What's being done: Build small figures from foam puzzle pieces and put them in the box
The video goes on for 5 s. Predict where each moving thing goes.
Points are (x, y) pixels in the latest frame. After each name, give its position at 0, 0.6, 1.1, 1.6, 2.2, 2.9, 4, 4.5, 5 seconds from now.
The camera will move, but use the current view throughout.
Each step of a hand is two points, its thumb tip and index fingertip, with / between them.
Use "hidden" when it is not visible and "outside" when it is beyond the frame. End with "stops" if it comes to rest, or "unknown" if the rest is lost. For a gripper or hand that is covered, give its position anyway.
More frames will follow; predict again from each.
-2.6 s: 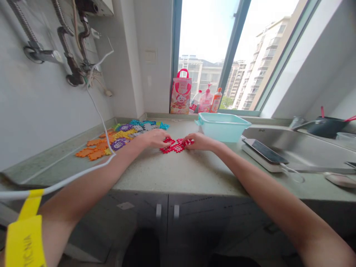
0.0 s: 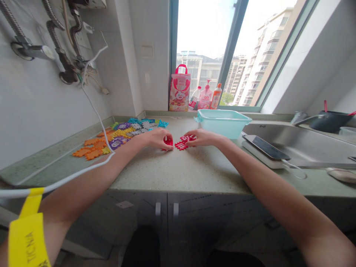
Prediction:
left hand: (172, 149)/(169, 145) (169, 148)/(170, 145) (181, 147)/(182, 142) (180, 149)/(183, 144) (181, 150)/(183, 143) (183, 152)/(187, 146) (180, 151)/(178, 145) (185, 151)/(184, 146) (183, 148)/(178, 142)
right hand: (186, 145)/(184, 140) (192, 146)/(186, 141) (190, 145)/(184, 139) (186, 138)/(183, 131) (186, 142)/(182, 139) (187, 142)/(182, 139) (185, 139)/(180, 134) stops

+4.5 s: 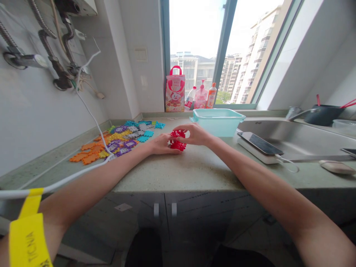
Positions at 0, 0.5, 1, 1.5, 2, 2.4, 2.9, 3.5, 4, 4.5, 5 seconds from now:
left hand: (181, 152)/(180, 146) (179, 148)/(174, 143) (175, 149)/(176, 135) (176, 148)/(175, 135) (173, 147)/(176, 137) (173, 148)/(177, 138) (174, 147)/(177, 140) (174, 150)/(179, 138) (175, 152)/(179, 141) (177, 152)/(177, 142) (177, 153)/(175, 140)
right hand: (177, 138)/(173, 134) (179, 139)/(174, 135) (180, 146)/(175, 141) (180, 148)/(175, 141) (178, 145)/(176, 141) (180, 147)/(176, 141) (181, 147)/(175, 140) (181, 148)/(175, 142) (179, 149)/(174, 143) (181, 150)/(177, 142) (175, 149)/(170, 141)

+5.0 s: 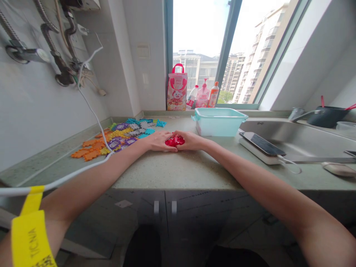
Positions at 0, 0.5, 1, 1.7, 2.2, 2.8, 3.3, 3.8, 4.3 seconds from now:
bunch of red foam puzzle pieces: (175, 141) (174, 141) (181, 135) (216, 105) (216, 113) (211, 123) (207, 131) stops
red foam puzzle piece: hidden hidden hidden (175, 134) (175, 134) (180, 138) (183, 136) (212, 98) hidden
left hand: (178, 151)/(176, 139) (176, 152)/(177, 138) (177, 150)/(177, 137) (176, 149)/(174, 135) (175, 149)/(175, 135) (176, 148)/(178, 138) (176, 148)/(175, 135) (158, 135)/(153, 132) (158, 135)/(159, 133)
right hand: (176, 148)/(172, 139) (172, 147)/(168, 142) (181, 141)/(179, 136) (213, 109)/(214, 105) (210, 113)/(212, 113) (185, 123)/(180, 117) (181, 140)/(178, 136) (212, 104)/(209, 95) (202, 111)/(203, 98)

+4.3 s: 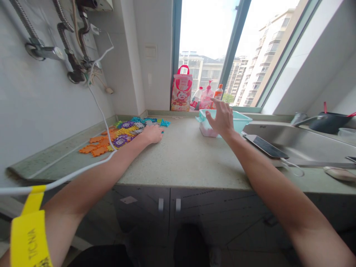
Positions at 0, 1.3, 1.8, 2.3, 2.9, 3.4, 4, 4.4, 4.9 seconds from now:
teal foam puzzle piece: (165, 123) (165, 123) (165, 123) (165, 123) (165, 123) (172, 124) (182, 131) stops
left hand: (162, 134)/(163, 133) (177, 143)/(180, 140) (175, 138)/(171, 134) (171, 136)/(164, 131) (170, 131)/(171, 128) (175, 130)/(172, 130) (177, 139)/(183, 135) (169, 130)/(170, 130) (161, 135)/(156, 137)
right hand: (207, 112)/(209, 100) (185, 143)/(181, 140) (185, 143)/(183, 141) (185, 143)/(182, 140) (185, 143)/(181, 139) (187, 142)/(183, 139) (186, 141)/(181, 136) (187, 140)/(183, 138) (187, 141)/(183, 138)

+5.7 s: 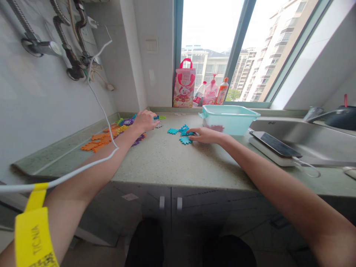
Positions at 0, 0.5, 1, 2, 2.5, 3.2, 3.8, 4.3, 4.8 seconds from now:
teal foam puzzle pieces: (137, 116) (137, 116) (136, 115) (153, 110) (177, 131) stops
left hand: (159, 122)/(156, 118) (149, 121)/(141, 119) (145, 121)/(134, 120) (152, 113)/(151, 105) (178, 135)/(180, 130) (156, 121)/(151, 115) (152, 124)/(144, 121) (152, 125)/(144, 124) (139, 113)/(143, 107)

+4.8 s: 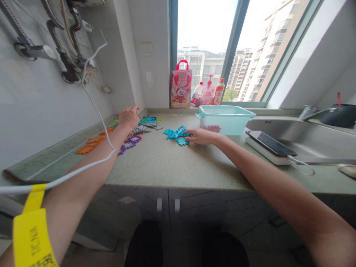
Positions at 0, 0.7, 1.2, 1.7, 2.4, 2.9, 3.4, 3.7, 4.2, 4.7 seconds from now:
teal foam puzzle piece: (146, 120) (146, 120) (146, 120) (146, 120) (149, 116) (148, 115) (153, 101) (158, 86) (163, 121) (162, 120)

